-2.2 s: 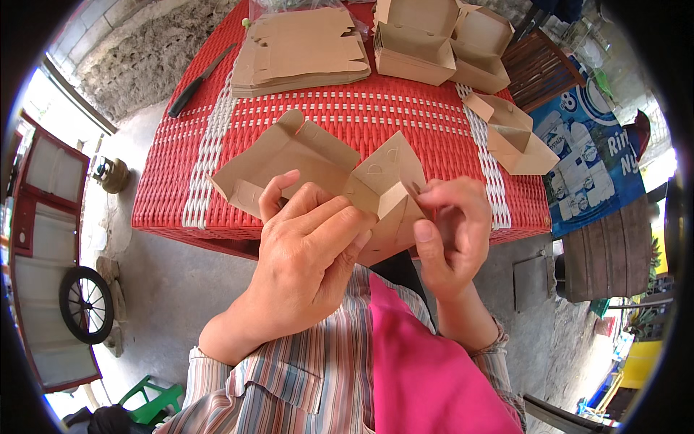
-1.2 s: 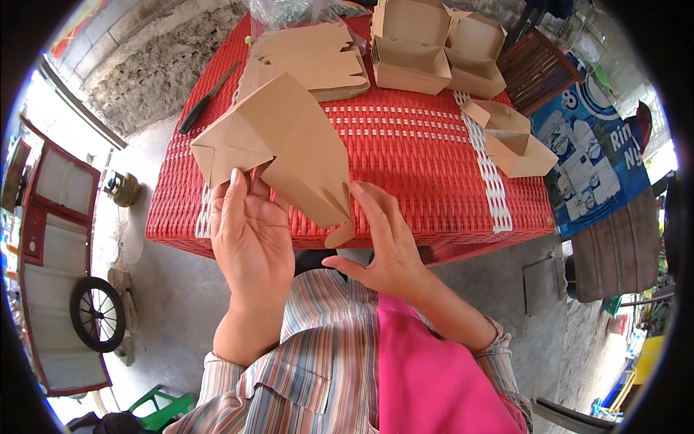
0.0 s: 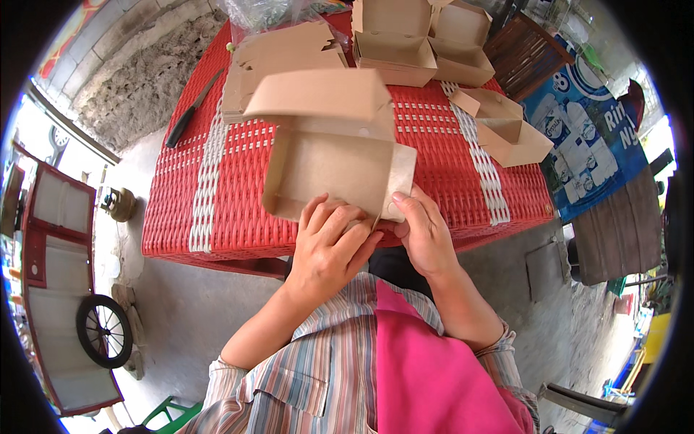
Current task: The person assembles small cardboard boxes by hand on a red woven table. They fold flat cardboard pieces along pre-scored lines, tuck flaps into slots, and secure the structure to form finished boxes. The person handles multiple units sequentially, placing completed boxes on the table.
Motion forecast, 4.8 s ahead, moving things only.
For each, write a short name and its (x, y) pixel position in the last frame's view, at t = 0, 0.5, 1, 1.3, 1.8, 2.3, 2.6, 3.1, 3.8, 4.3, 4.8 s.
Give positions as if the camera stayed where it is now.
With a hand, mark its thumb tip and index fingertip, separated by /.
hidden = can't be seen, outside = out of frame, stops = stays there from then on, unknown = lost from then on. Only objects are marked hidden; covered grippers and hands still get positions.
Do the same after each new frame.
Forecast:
brown cardboard clamshell box: (331, 146) (264, 185) (274, 132) (269, 168) (269, 207) (268, 207) (269, 206) (269, 213) (270, 210) (262, 216) (271, 206)
left hand: (373, 238)/(368, 223) (342, 192)/(335, 187) (335, 194)/(331, 189) (334, 196)/(328, 188) (336, 196)/(331, 183) (339, 195)/(338, 185) (342, 198)/(337, 185) (332, 198)/(336, 189) (340, 194)/(340, 181) (325, 205)/(328, 192) (320, 208)/(318, 187)
right hand: (395, 196)/(377, 180) (362, 186)/(365, 173) (366, 188)/(370, 182) (363, 193)/(365, 185) (362, 196)/(362, 187) (362, 197)/(365, 190) (364, 200)/(366, 192) (358, 205)/(366, 197) (359, 199)/(360, 190) (359, 198)/(360, 191) (354, 200)/(358, 184)

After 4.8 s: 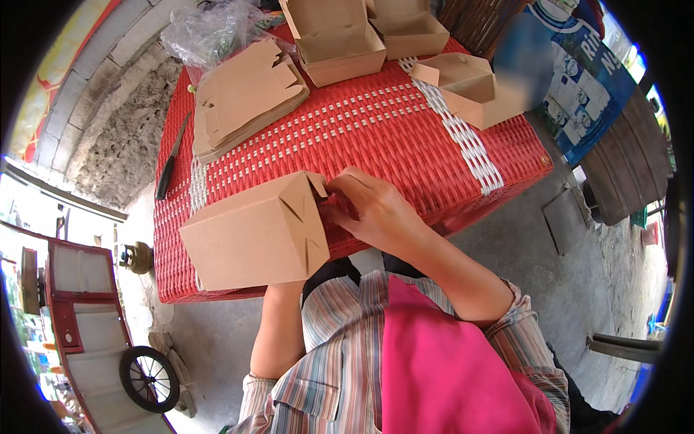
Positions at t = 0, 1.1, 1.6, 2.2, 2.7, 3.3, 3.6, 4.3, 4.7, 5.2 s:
brown cardboard clamshell box: (258, 233) (277, 161) (215, 217) (269, 264) (266, 247) (273, 245) (268, 246) (264, 266) (270, 264) (289, 251)
left hand: (308, 222)/(300, 203) (306, 222)/(305, 212) (179, 237)/(182, 216) (251, 298)/(234, 233) (269, 270)/(262, 260) (302, 258)/(289, 248) (305, 258)/(290, 249) (301, 268)/(295, 255) (312, 264)/(302, 251) (320, 264)/(321, 234)
right hand: (334, 208)/(332, 191) (350, 177)/(361, 167) (323, 218)/(325, 169) (322, 270)/(288, 253) (320, 256)/(306, 237) (322, 255)/(326, 243) (325, 252)/(324, 241) (337, 273)/(328, 259) (344, 270)/(331, 256) (352, 217)/(356, 206)

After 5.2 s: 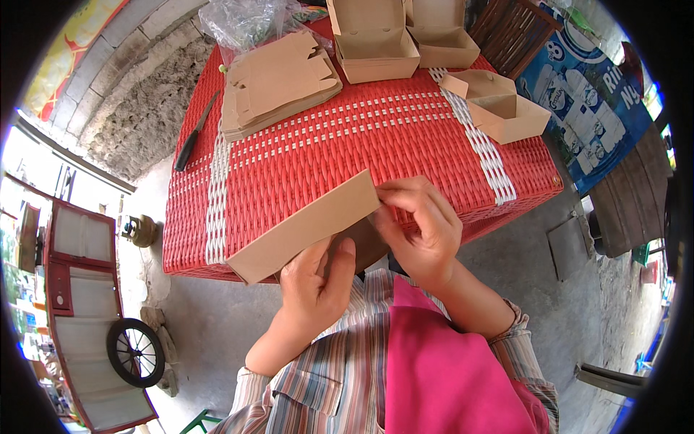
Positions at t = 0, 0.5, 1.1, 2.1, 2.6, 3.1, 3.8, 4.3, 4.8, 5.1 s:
brown cardboard clamshell box: (314, 228) (351, 243) (374, 269) (372, 298) (375, 295) (375, 289) (378, 285) (398, 262) (369, 267) (365, 259)
left hand: (343, 245)/(348, 216) (302, 240)/(273, 201) (320, 251)/(313, 213) (326, 294)/(359, 247) (337, 266)/(356, 269) (322, 258)/(337, 287) (354, 270)/(355, 260) (376, 300)/(377, 280) (346, 277)/(328, 254) (340, 276)/(298, 241)
right hand: (380, 204)/(387, 193) (409, 184)/(430, 182) (421, 217)/(418, 182) (443, 270)/(403, 219) (428, 266)/(419, 254) (423, 248)/(415, 249) (432, 226)/(430, 237) (451, 189)/(446, 171) (411, 272)/(405, 245) (405, 269)/(396, 253)

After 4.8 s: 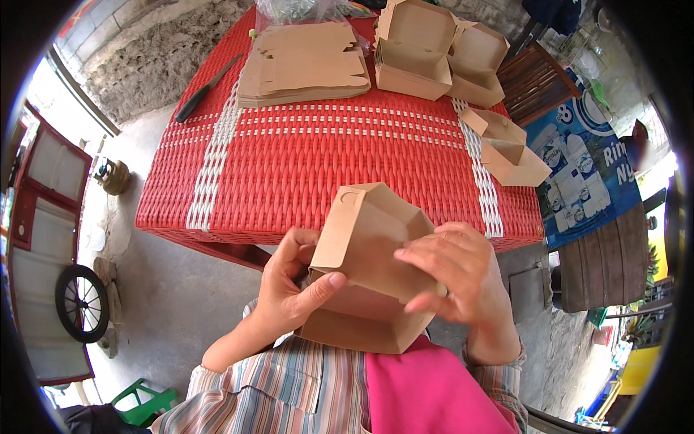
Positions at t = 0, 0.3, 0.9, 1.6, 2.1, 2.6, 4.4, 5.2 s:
brown cardboard clamshell box: (367, 269) (365, 260) (370, 272) (370, 239) (349, 182) (351, 191) (333, 168) (322, 166)
brown cardboard clamshell box: (505, 146) (505, 146) (505, 146) (505, 146) (505, 146) (458, 117) (460, 95) (328, 156)
left hand: (341, 275)/(325, 248) (335, 272)/(301, 228) (336, 277)/(342, 267) (319, 252)/(260, 200) (287, 165)/(292, 146) (291, 161)/(284, 141) (281, 168)/(287, 143) (285, 190)/(276, 153)
right hand: (406, 281)/(406, 255) (400, 277)/(396, 260) (402, 278)/(397, 266) (420, 247)/(419, 235) (536, 178)/(529, 155) (465, 184)/(460, 177) (457, 195)/(458, 187) (378, 263)/(354, 245)

